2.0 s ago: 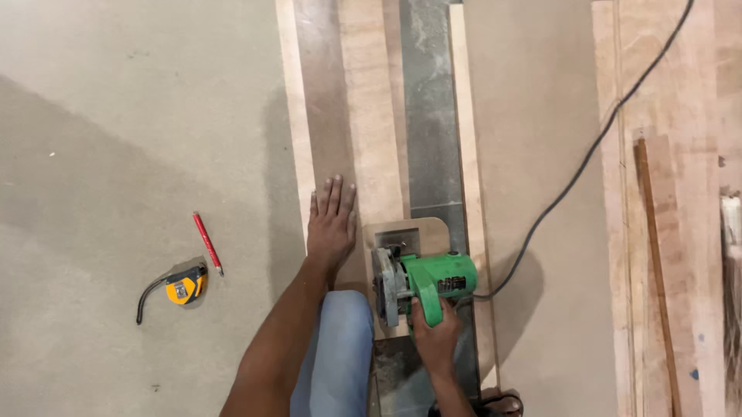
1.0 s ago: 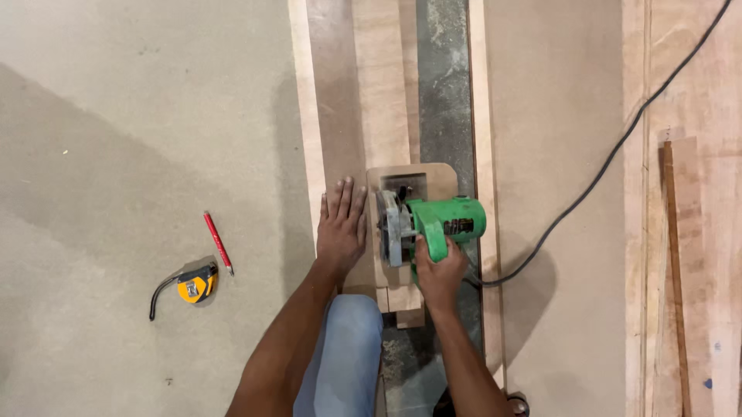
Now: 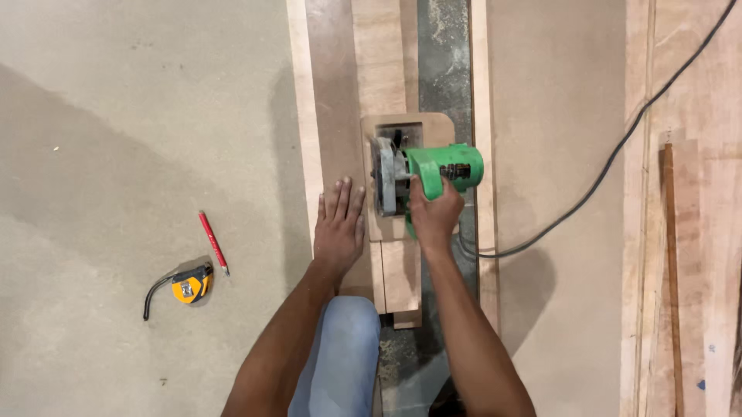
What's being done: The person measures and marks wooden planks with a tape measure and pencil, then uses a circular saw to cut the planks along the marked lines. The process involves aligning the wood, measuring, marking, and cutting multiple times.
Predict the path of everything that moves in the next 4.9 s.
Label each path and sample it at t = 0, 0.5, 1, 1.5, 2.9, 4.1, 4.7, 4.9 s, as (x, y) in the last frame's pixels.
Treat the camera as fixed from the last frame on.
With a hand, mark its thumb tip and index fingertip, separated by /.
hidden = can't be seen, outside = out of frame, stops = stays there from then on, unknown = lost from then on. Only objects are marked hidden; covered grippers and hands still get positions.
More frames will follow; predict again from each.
green circular saw: (427, 171) (423, 162) (418, 155) (417, 132) (411, 20) outside outside outside
long brown straightedge board: (337, 133) (333, 127) (332, 107) (333, 114) (326, 79) (317, 17) (316, 9) (316, 8)
left hand: (361, 218)/(360, 186) (362, 216)/(359, 184) (348, 110)/(346, 77) (349, 106)/(348, 72) (347, 97)/(345, 60) (332, 4)/outside (332, 11)/outside (332, 14)/outside
right hand: (413, 177)/(415, 185) (410, 168)/(410, 176) (404, 170)/(406, 179) (402, 141)/(402, 152) (398, 2)/(398, 11) (395, 2)/(397, 13) outside outside

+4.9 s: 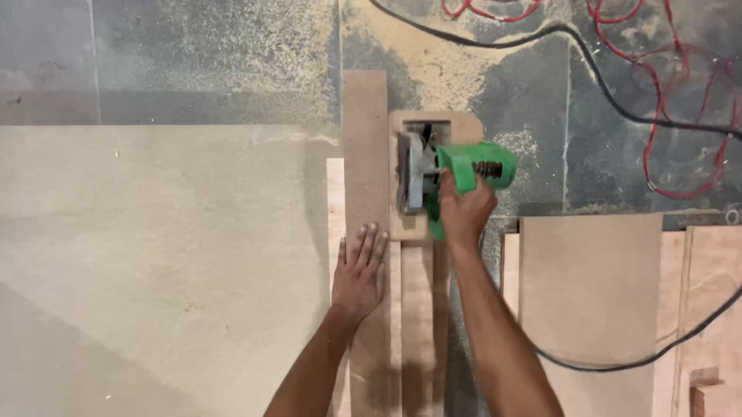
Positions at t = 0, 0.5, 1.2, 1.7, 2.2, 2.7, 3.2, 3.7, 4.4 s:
green circular saw: (452, 170) (476, 177) (592, 336) (625, 322) (592, 412) stops
long brown straightedge board: (369, 269) (367, 260) (358, 307) (387, 357) outside outside outside outside outside
left hand: (382, 266)/(384, 232) (378, 268)/(379, 234) (369, 261)/(365, 227) (416, 415)/(393, 369) outside/(296, 399) outside outside outside outside
right hand: (447, 172)/(446, 180) (489, 182)/(484, 183) (619, 363)/(609, 352) (625, 358)/(612, 345) outside outside outside outside outside

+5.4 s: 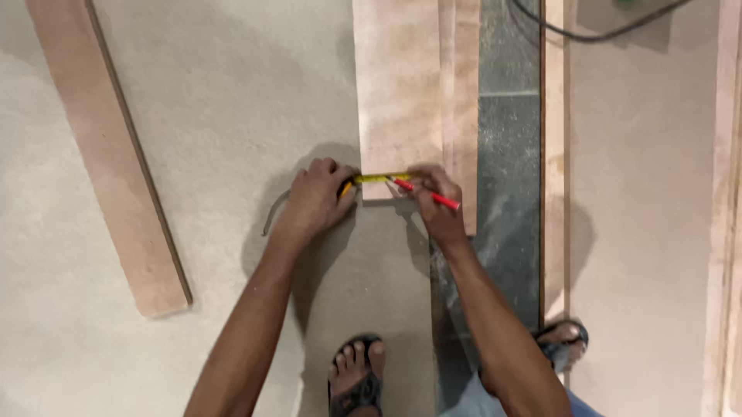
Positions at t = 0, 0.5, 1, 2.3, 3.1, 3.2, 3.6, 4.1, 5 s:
yellow and black tape measure: (345, 186) (345, 189) (345, 192) (345, 193) (344, 192) (343, 192) (343, 193) (336, 179) (207, 109)
red pencil: (427, 193) (432, 190) (434, 194) (428, 194) (428, 192) (427, 193) (426, 194) (462, 168) outside
left hand: (353, 193)/(355, 174) (353, 194)/(355, 174) (353, 195)/(356, 174) (353, 199)/(356, 178) (352, 195)/(354, 176) (352, 195)/(354, 175) (350, 197)/(353, 178) (349, 180)/(348, 169) (220, 108)/(218, 90)
right hand: (416, 188)/(412, 179) (410, 188)/(405, 182) (408, 189)/(406, 181) (406, 193)/(403, 188) (403, 190)/(400, 184) (404, 190)/(401, 185) (404, 192)/(401, 188) (441, 155)/(449, 138) outside

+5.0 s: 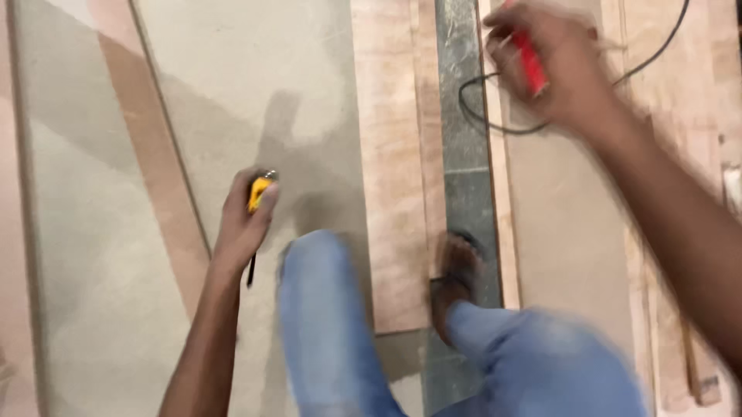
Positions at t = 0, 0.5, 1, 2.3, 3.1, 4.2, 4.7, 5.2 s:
yellow and black tape measure: (261, 191) (347, 25) outside outside outside outside outside outside
red pencil: (527, 58) (385, 31) outside outside outside outside outside outside
left hand: (275, 191)/(271, 179) (365, 94)/(351, 61) (327, 30)/(327, 17) (322, 30)/(322, 20) (321, 23)/(320, 16) (320, 22)/(320, 16) (319, 20)/(319, 15) (318, 20)/(314, 4)
right hand: (498, 41)/(489, 41) (369, 97)/(362, 84) (417, 26)/(416, 21) (380, 29)/(381, 24) (379, 26)/(378, 21) (379, 27)/(377, 23) (379, 31)/(376, 30) (373, 54)/(370, 53)

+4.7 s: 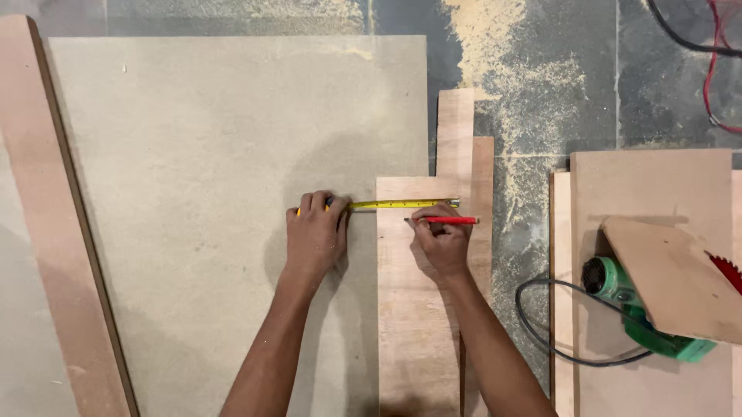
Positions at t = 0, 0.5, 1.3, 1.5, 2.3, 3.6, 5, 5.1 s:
yellow and black tape measure: (322, 206) (327, 219) outside stops
red pencil: (445, 220) (442, 251) outside stops
wide pale plywood plank: (419, 319) (419, 319) (419, 319) (419, 319) (405, 395) outside (422, 367) (418, 357)
narrow pale plywood strip: (464, 189) (464, 189) (464, 189) (464, 189) (464, 189) outside (356, 395) (352, 390)
left hand: (346, 211)/(347, 199) (344, 222)/(341, 199) outside outside outside outside outside outside
right hand: (419, 218)/(416, 220) (409, 249)/(405, 250) (374, 376)/(367, 360) outside outside outside outside outside

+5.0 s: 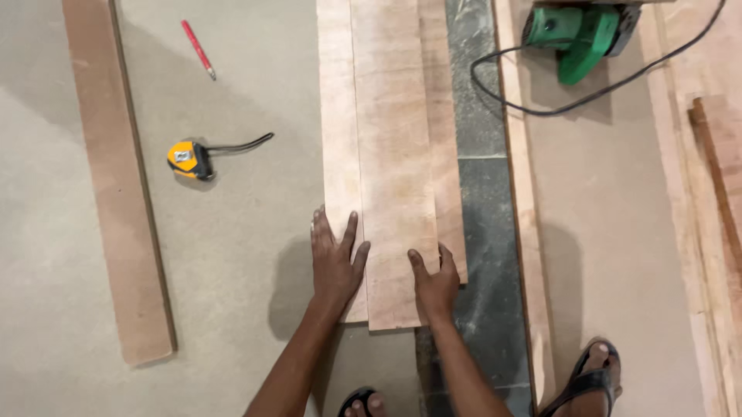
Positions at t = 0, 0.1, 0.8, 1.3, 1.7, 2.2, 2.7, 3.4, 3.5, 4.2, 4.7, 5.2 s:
long brown straightedge board: (114, 168) (114, 168) (114, 168) (114, 168) (114, 168) (114, 168) (114, 168) (114, 168) (91, 206) (109, 179) (327, 174) (371, 189)
wide pale plywood plank: (394, 151) (391, 149) (400, 131) (400, 149) (399, 154) (396, 154) (396, 137) (412, 145) (406, 151) (404, 116) (405, 118) (408, 132)
narrow pale plywood strip: (339, 151) (335, 148) (345, 131) (344, 151) (341, 159) (341, 161) (344, 140) (331, 188) stops
left hand: (368, 245)/(354, 213) (367, 244)/(353, 213) (373, 219)/(359, 187) (370, 212)/(356, 183) (370, 209)/(356, 179) (366, 205)/(353, 175) (365, 205)/(351, 175) (180, 278)/(100, 290) (157, 300)/(70, 327) (157, 294)/(150, 340) (340, 309)/(328, 322) (370, 326)/(361, 344)
right hand: (408, 253)/(436, 243) (407, 246)/(430, 243) (412, 219)/(430, 218) (409, 215)/(435, 210) (409, 211)/(433, 202) (408, 210)/(431, 202) (405, 209)/(431, 201) (409, 207)/(436, 204) (408, 209)/(432, 206) (407, 207)/(435, 202) (407, 214)/(434, 208) (405, 215)/(434, 204)

